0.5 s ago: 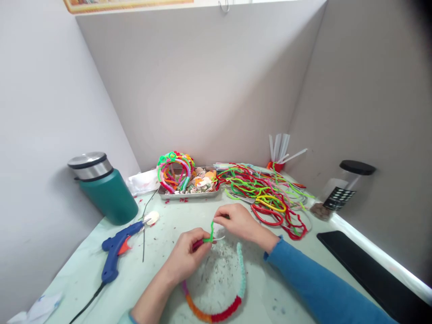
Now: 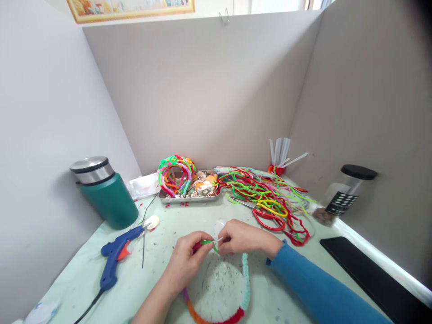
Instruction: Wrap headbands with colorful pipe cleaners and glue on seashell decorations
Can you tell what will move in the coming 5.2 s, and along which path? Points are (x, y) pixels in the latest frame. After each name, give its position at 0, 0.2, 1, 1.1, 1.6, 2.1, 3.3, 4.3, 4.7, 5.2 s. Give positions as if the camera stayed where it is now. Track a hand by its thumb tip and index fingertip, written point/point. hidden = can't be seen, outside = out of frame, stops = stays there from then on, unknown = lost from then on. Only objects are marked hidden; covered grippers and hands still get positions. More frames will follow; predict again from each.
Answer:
multicolored pipe-cleaner-wrapped headband: (216, 321) (214, 322) (215, 305) (226, 308) (217, 323) (215, 321) (213, 303) (214, 322) (214, 308) outside
green pipe cleaner: (212, 247) (215, 244) (214, 240) (214, 240) (213, 237) (208, 241) (208, 237) (210, 239) stops
left hand: (212, 242)/(215, 245) (208, 240)/(214, 241) (204, 239)/(207, 243) (207, 243)/(210, 251) (213, 245)/(213, 252) (211, 244)/(211, 244) (202, 235)/(207, 238) (210, 240)/(212, 239) (206, 235)/(208, 239) (213, 248)/(216, 252)
right hand: (225, 252)/(224, 256) (227, 247)/(225, 251) (209, 252)/(214, 247) (207, 247)/(212, 243) (216, 225)/(219, 231) (219, 238)/(224, 245) (215, 237)/(215, 240) (220, 243)/(218, 247) (221, 237)/(218, 238) (215, 226)/(214, 229)

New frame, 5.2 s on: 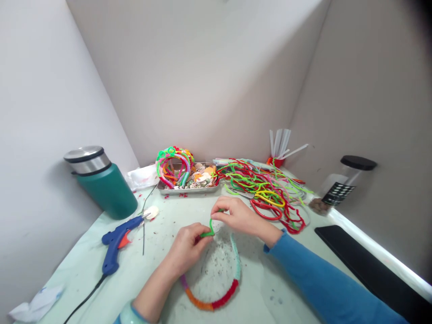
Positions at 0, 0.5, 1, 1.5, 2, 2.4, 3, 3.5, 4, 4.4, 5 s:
multicolored pipe-cleaner-wrapped headband: (212, 306) (212, 309) (214, 301) (214, 291) (214, 286) (214, 288) (213, 287) (214, 294) (213, 311) (214, 309) (214, 301)
left hand: (211, 236)/(214, 240) (212, 236)/(211, 248) (209, 231)/(212, 225) (205, 225)/(208, 226) (203, 225)/(207, 226) (203, 223)/(206, 224) (202, 225)/(207, 227) (205, 229)/(211, 230) (214, 236)/(214, 242) (211, 233)/(217, 232) (208, 231)/(213, 234)
right hand: (213, 216)/(213, 218) (213, 218)/(212, 220) (217, 223)/(218, 228) (220, 231)/(218, 232) (219, 222)/(218, 224) (218, 222)/(215, 222) (211, 232)/(209, 226) (210, 226)/(214, 226) (213, 222)/(218, 227) (214, 229)/(221, 232) (212, 232)/(216, 234)

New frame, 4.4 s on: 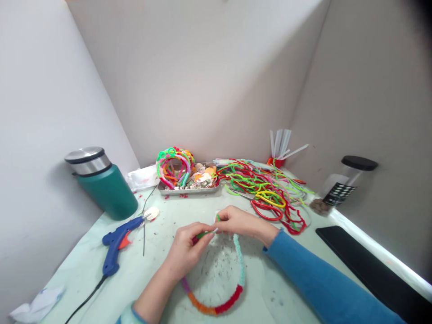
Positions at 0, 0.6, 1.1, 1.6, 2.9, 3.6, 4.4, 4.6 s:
green pipe cleaner: (215, 223) (215, 225) (212, 231) (213, 232) (209, 232) (212, 230) (209, 232) (207, 231)
left hand: (212, 234)/(217, 232) (209, 231)/(213, 235) (215, 236)/(213, 244) (211, 232)/(214, 233) (212, 235)/(215, 235) (208, 231)/(212, 232) (212, 235)/(214, 238) (211, 232)/(213, 230)
right hand: (215, 230)/(221, 233) (212, 233)/(216, 234) (212, 222)/(216, 225) (215, 229)/(219, 236) (214, 226)/(218, 232) stops

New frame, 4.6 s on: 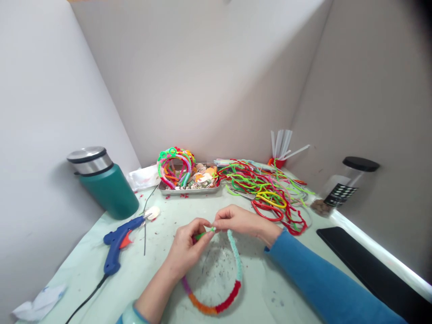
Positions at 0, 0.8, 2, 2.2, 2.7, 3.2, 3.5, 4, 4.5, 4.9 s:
multicolored pipe-cleaner-wrapped headband: (215, 310) (214, 300) (214, 307) (215, 307) (214, 304) (214, 296) (213, 299) (201, 314) (146, 279) (182, 290)
left hand: (212, 232)/(213, 230) (208, 229)/(212, 230) (210, 230)/(213, 233) (210, 231)/(213, 233) (210, 230)/(210, 234) (206, 227)/(209, 225) (207, 225)/(210, 225) (207, 227)/(209, 235) (207, 230)/(214, 238) (208, 224)/(208, 234)
right hand: (216, 227)/(218, 232) (214, 226)/(215, 230) (215, 227)/(212, 230) (214, 227)/(208, 230) (214, 228)/(212, 229) (214, 219)/(216, 226) (212, 216)/(212, 221) (211, 225)/(207, 225) (208, 226)/(208, 228) (207, 220)/(208, 222)

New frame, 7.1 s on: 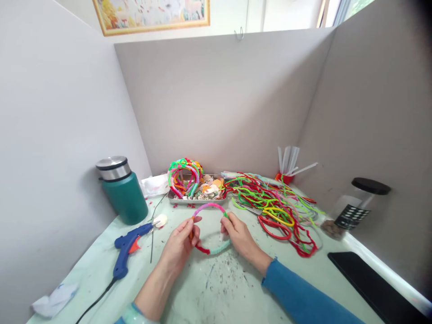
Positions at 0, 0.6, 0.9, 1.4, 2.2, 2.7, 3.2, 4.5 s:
multicolored pipe-cleaner-wrapped headband: (204, 241) (205, 219) (203, 215) (201, 210) (205, 205) (203, 206) (209, 214) (210, 225)
green pipe cleaner: (225, 216) (230, 234) (229, 237) (225, 241) (226, 236) (226, 238) (228, 255) hidden
right hand: (225, 217)/(224, 226) (226, 219)/(222, 220) (225, 220)/(223, 222) (225, 220)/(222, 218) (230, 218)/(227, 220) (229, 220)/(226, 220) (227, 219)/(223, 218) (221, 226)/(216, 229)

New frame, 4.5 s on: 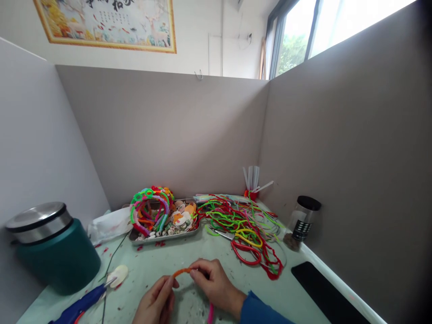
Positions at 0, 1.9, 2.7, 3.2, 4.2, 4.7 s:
right hand: (192, 270)/(187, 275) (192, 274)/(187, 277) (193, 270)/(188, 273) (193, 272)/(188, 273) (223, 228)/(225, 216) (203, 248)/(202, 239)

